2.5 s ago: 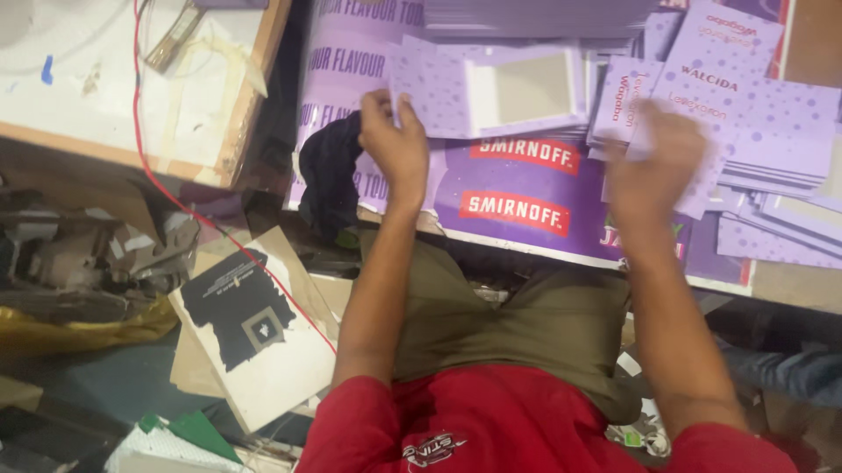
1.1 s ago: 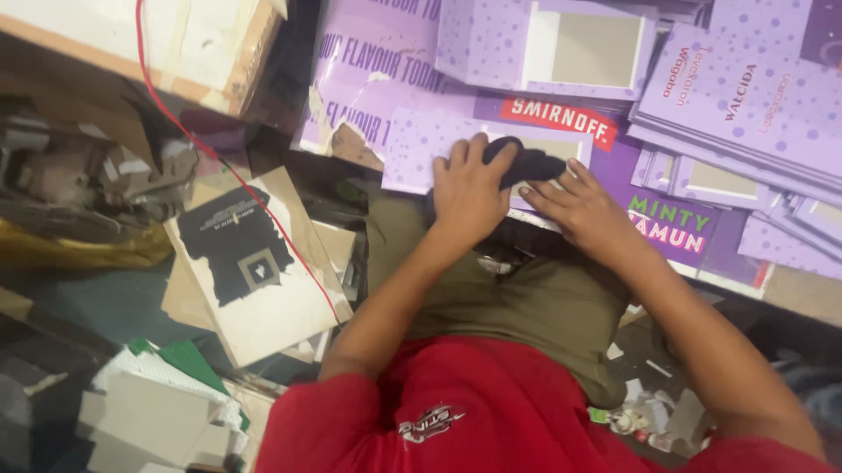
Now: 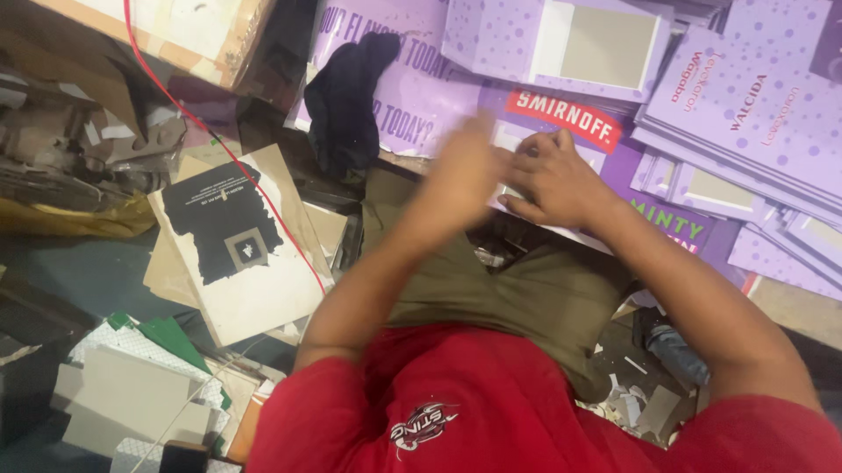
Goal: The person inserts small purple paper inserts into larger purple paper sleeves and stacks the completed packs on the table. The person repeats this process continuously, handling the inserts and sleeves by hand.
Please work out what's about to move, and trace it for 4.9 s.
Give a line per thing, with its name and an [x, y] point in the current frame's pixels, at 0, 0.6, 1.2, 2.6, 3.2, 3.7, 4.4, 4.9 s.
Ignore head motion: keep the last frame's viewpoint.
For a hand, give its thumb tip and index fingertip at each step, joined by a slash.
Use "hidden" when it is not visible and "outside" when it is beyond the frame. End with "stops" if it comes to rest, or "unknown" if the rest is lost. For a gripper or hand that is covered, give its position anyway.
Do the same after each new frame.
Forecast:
dark cloth: [345, 102] [345, 102] [345, 102] [345, 102] [353, 66] [550, 139] [334, 119] [334, 119]
purple dotted paper sleeve: [526, 171] [516, 167] [521, 164] [493, 161] [483, 171] [481, 148] [508, 148] [539, 33]
left hand: [498, 155]/[494, 124] [449, 155]/[438, 130] [460, 160]/[458, 146] [405, 123]/[415, 109] [350, 87]/[319, 37] [529, 177]/[549, 144] [383, 109]/[378, 64] [451, 21]/outside
right hand: [510, 201]/[497, 166] [487, 217]/[468, 168] [492, 212]/[482, 167] [597, 214]/[586, 188] [581, 166]/[581, 162] [600, 169]/[591, 165] [622, 227]/[621, 237] [626, 165]/[688, 82]

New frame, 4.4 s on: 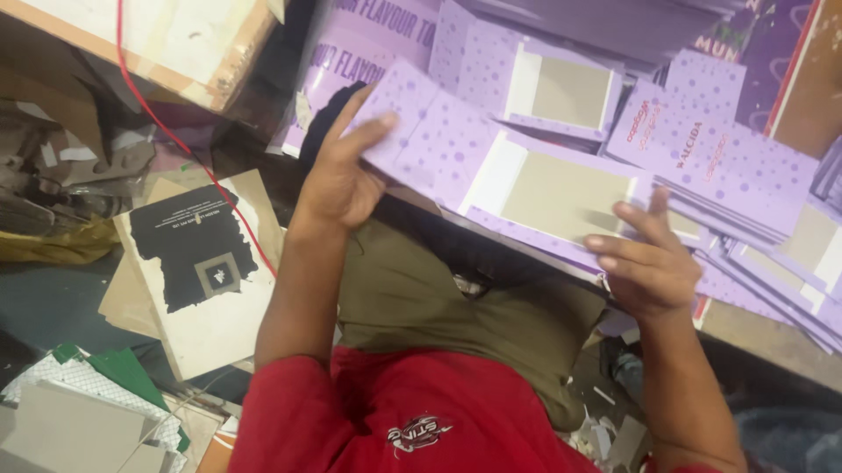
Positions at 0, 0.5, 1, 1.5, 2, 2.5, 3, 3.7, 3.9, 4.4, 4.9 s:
dark cloth: [329, 125] [329, 125] [329, 125] [329, 125] [329, 125] [329, 125] [329, 125] [329, 125] [329, 125] [329, 125] [364, 116]
purple dotted paper sleeve: [500, 171] [524, 76] [532, 79] stops
purple dotted paper sleeve: [713, 151] [713, 151] [714, 150] [719, 145] outside [586, 312] [554, 277] [543, 202] [519, 171] [569, 223] [470, 191]
purple dotted paper sleeve: hidden hidden hidden hidden outside [576, 313] [543, 278] [515, 286] [700, 211] [717, 167] [717, 167]
left hand: [388, 130]/[383, 92] [448, 60]/[425, 20] [474, 74]/[428, 45] [443, 118]/[398, 89] [513, 173]/[505, 151] [620, 267]/[627, 192] [559, 221]/[545, 173] [415, 169]/[408, 150] [381, 161]/[375, 152] [432, 205]/[461, 206] [362, 126]/[357, 89]
right hand: [600, 244]/[599, 252] [599, 195]/[649, 126] [642, 195]/[698, 102] [682, 191]/[713, 101] outside [613, 298]/[566, 213] [581, 302]/[519, 277] [560, 347]/[552, 315] [709, 306]/[719, 267] [700, 240]/[673, 228] [540, 203]/[534, 190]

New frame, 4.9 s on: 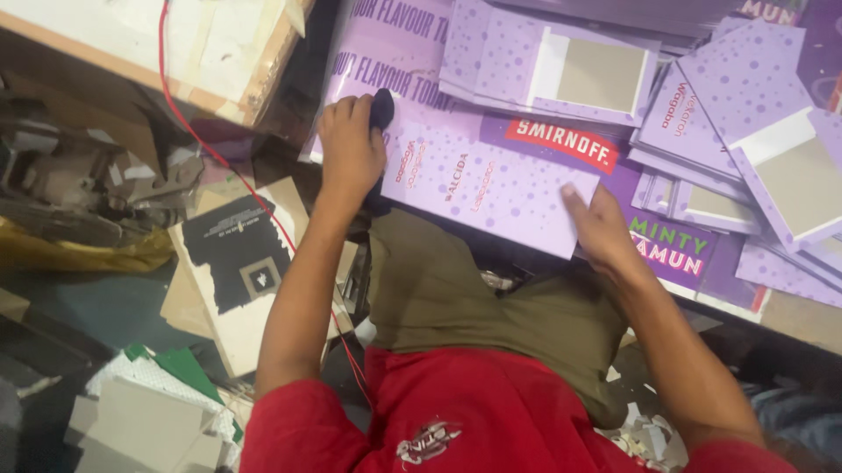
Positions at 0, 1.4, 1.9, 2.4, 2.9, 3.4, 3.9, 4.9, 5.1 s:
dark cloth: [376, 121] [506, 215] [309, 135] [476, 181] [343, 94] [347, 120] stops
purple dotted paper sleeve: [487, 188] [478, 175] [482, 160] [472, 182] [476, 171] [484, 173] [502, 183] [494, 181] [495, 175]
left hand: [376, 131]/[369, 95] [576, 209]/[570, 174] [322, 130]/[321, 128] [502, 187]/[504, 155] [364, 114]/[350, 80] [444, 161]/[395, 115] [492, 173]/[466, 133] [443, 165]/[437, 153] [438, 157]/[438, 150]
right hand: [565, 193]/[559, 180] [574, 182]/[557, 188] [572, 183]/[553, 190] [542, 240]/[513, 218] [569, 245]/[542, 222] [503, 239]/[489, 193] [510, 241]/[499, 200] [510, 193]/[506, 162] [510, 187]/[510, 156]

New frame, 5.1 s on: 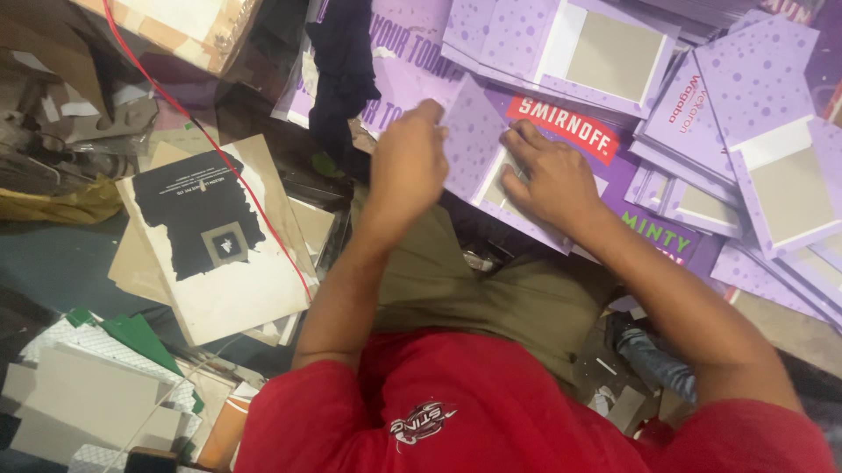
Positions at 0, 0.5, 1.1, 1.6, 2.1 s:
purple dotted paper sleeve: [493, 160] [485, 157] [488, 160] [503, 176] [539, 172]
left hand: [436, 135]/[435, 128] [426, 131]/[427, 120] [417, 120]/[413, 111] [454, 135]/[450, 119] [517, 165]/[518, 143]
right hand: [507, 174]/[509, 140] [510, 173]/[515, 137] [523, 160]/[511, 131] [517, 187]/[507, 162] [512, 205]/[503, 183]

